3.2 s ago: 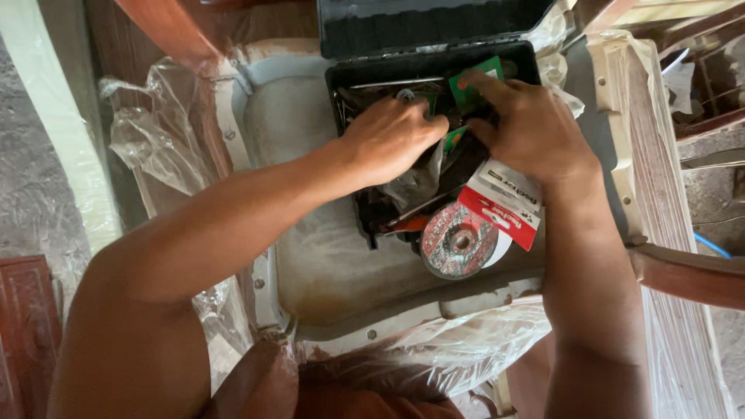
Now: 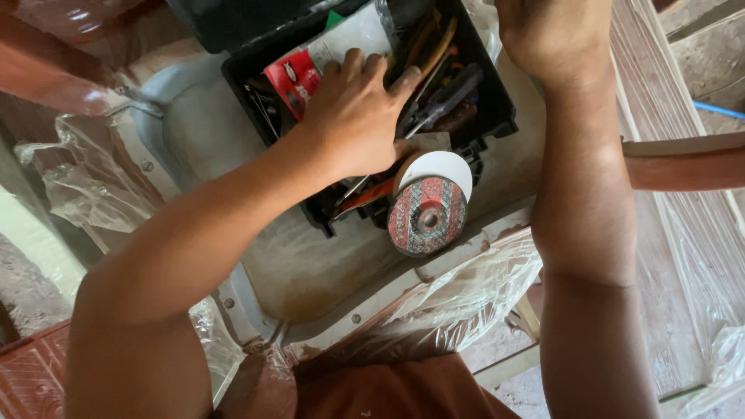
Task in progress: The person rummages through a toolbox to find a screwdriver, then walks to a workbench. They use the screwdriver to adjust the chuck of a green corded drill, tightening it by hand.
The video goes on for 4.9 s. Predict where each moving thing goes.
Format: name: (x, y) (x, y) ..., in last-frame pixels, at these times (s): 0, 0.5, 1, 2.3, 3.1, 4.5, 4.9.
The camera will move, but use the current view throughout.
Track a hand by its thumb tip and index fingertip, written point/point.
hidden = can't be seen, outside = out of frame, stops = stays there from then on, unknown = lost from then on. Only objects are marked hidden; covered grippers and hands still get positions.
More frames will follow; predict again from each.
twist drill bit: hidden hidden hidden hidden hidden (460, 54) (491, 26)
red and white fischer packet: (326, 64) (279, 58) (237, 52) hidden (251, 68) stops
dark-handled screwdriver: (445, 100) (420, 65) (396, 29) (418, 60) (435, 59) (416, 62) (414, 60)
brown wooden-handled tool: hidden (429, 138) (429, 138) (429, 138) (429, 138) hidden (431, 99)
white card packet: hidden hidden hidden hidden hidden (360, 194) (342, 170)

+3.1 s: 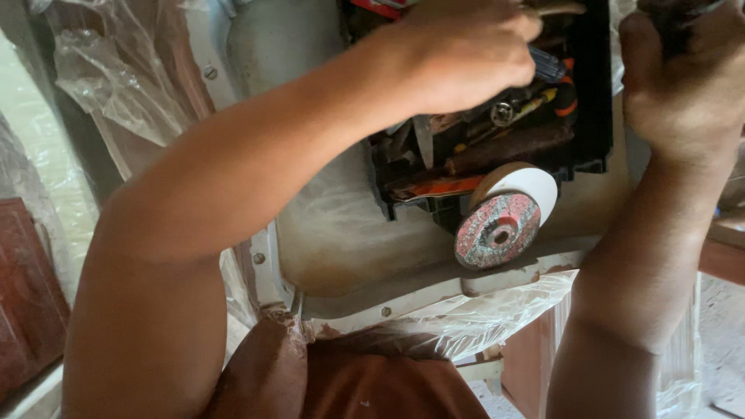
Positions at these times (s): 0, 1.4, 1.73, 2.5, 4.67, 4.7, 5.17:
twist drill bit: hidden (577, 69) (621, 52) (530, 153) (555, 138) (578, 153) (573, 133)
red and grey grinding disc: (498, 233) (498, 233) (498, 233) (498, 233) (498, 233) (498, 233) (480, 236)
roll of masking tape: (517, 191) (517, 191) (517, 191) (517, 191) (517, 191) (517, 191) (482, 210)
dark-handled screwdriver: (545, 64) (526, 60) (529, 58) (535, 53) stops
brown wooden-handled tool: (512, 147) hidden (536, 107) (520, 74) hidden hidden (517, 107)
white card packet: hidden (408, 177) (402, 147) (412, 112) (405, 119) stops
left hand: (519, 74)/(512, 60) (456, 157)/(466, 143) (480, 90)/(523, 45) (455, 26)/(477, 21) unknown
right hand: (653, 43)/(640, 61) (558, 123)/(581, 99) (586, 97)/(607, 75) (528, 198)/(527, 151) (543, 123)/(559, 105) (549, 136)/(570, 114) (491, 231)/(500, 212)

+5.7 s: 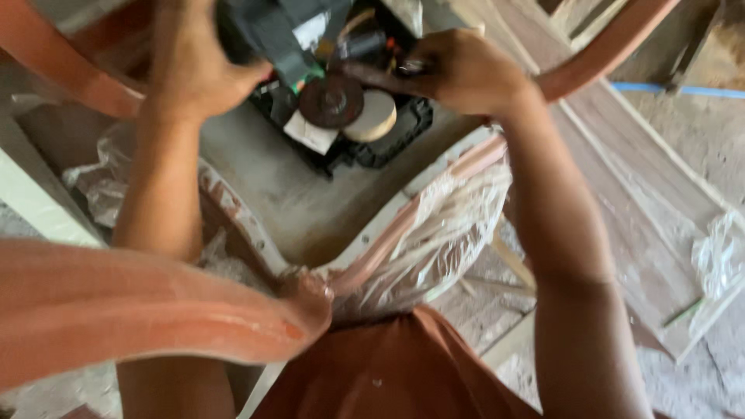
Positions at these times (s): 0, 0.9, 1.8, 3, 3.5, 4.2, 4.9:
red-handled screwdriver: hidden (504, 365) outside outside hidden hidden outside
twist drill bit: (413, 66) (495, 309) (536, 356) outside outside outside outside
left hand: (280, 87)/(250, 5) (368, 160)/(368, 132) (415, 325)/(430, 309) outside outside outside outside
right hand: (421, 87)/(422, 65) (491, 315)/(483, 302) (526, 365)/(514, 349) outside outside outside outside

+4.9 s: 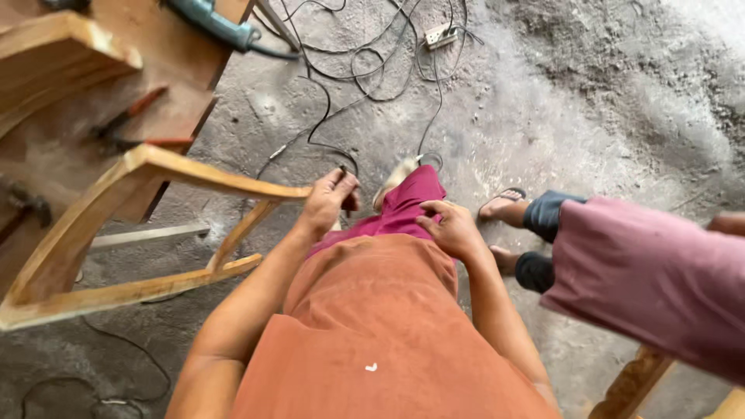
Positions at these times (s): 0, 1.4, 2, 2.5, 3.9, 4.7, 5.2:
red-handled screwdriver: (484, 163) outside outside outside outside outside outside
twist drill bit: (342, 177) (379, 182) (358, 150) (378, 90) outside outside outside
white power strip with black cord: (440, 37) outside outside outside hidden outside outside
left hand: (358, 170)/(362, 181) (385, 160)/(387, 173) (367, 138)/(368, 152) (383, 90)/(379, 108) outside outside outside
right hand: (413, 215)/(418, 200) outside outside outside outside outside outside

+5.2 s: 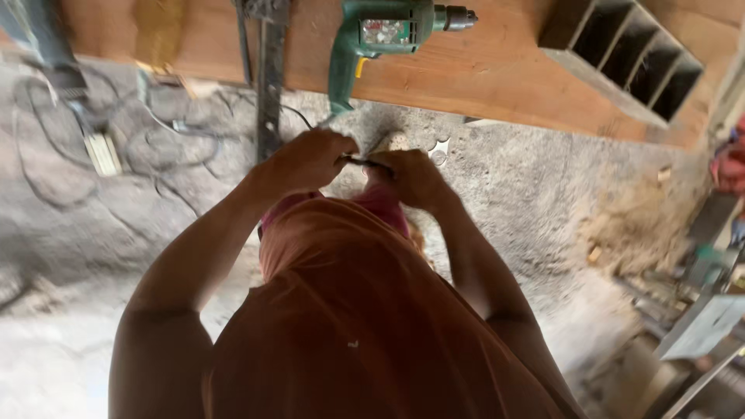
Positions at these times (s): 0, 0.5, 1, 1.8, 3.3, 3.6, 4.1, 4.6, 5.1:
red-handled screwdriver: (462, 208) (541, 164) (503, 158) (548, 101) (450, 75) (446, 79) hidden hidden hidden
twist drill bit: (364, 163) (529, 83) (552, 64) stops
green corded drill with yellow trigger: (382, 30) (355, 47) (387, 60) (415, 45) (483, 54) (484, 52) (471, 54) (472, 48) (482, 41)
left hand: (342, 159)/(352, 148) (369, 80)/(376, 8) (376, 72)/(391, 17) (454, 51)/(449, 35) (413, 109)/(400, 77) (413, 108)/(401, 75) (406, 108)/(396, 75) (411, 100)/(405, 72) (414, 84)/(414, 69)
right hand: (376, 172)/(373, 161) (533, 102)/(538, 96) (492, 109)/(494, 93) (531, 68)/(531, 29) (454, 83)/(464, 60) (446, 87)/(454, 67) (424, 92)/(429, 79) (426, 85)/(419, 53) (427, 86)/(416, 68)

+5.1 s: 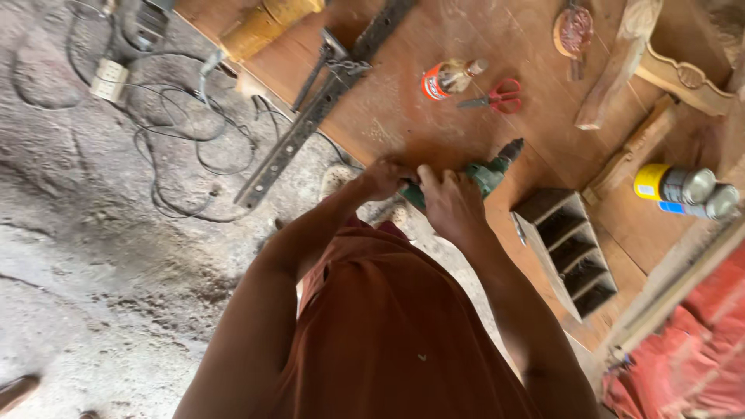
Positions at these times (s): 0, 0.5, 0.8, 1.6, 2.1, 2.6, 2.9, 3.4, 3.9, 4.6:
red-handled screwdriver: hidden hidden hidden (426, 185) (433, 191) (425, 190) (427, 188) (431, 193) (481, 234) (456, 221)
green corded drill with yellow trigger: (477, 182) (480, 180) (480, 180) (480, 182) (478, 181) (479, 182) (480, 180) (469, 183) (459, 195) (462, 191)
left hand: (414, 184)/(420, 174) (415, 183)/(419, 177) (413, 185)/(420, 176) (398, 192)/(410, 182) (402, 189)/(409, 182) (400, 185)/(407, 181) (401, 185)/(407, 183) (398, 187)/(402, 184) (399, 185)/(399, 186) (401, 185)/(404, 179)
right hand: (425, 193)/(424, 175) (424, 187)/(427, 169) (427, 188)/(428, 172) (430, 189)/(433, 170) (431, 200)/(440, 179) (435, 202)/(432, 184) (439, 203)/(433, 179) (440, 200)/(437, 183) (481, 240)/(485, 233) (455, 226)/(464, 222)

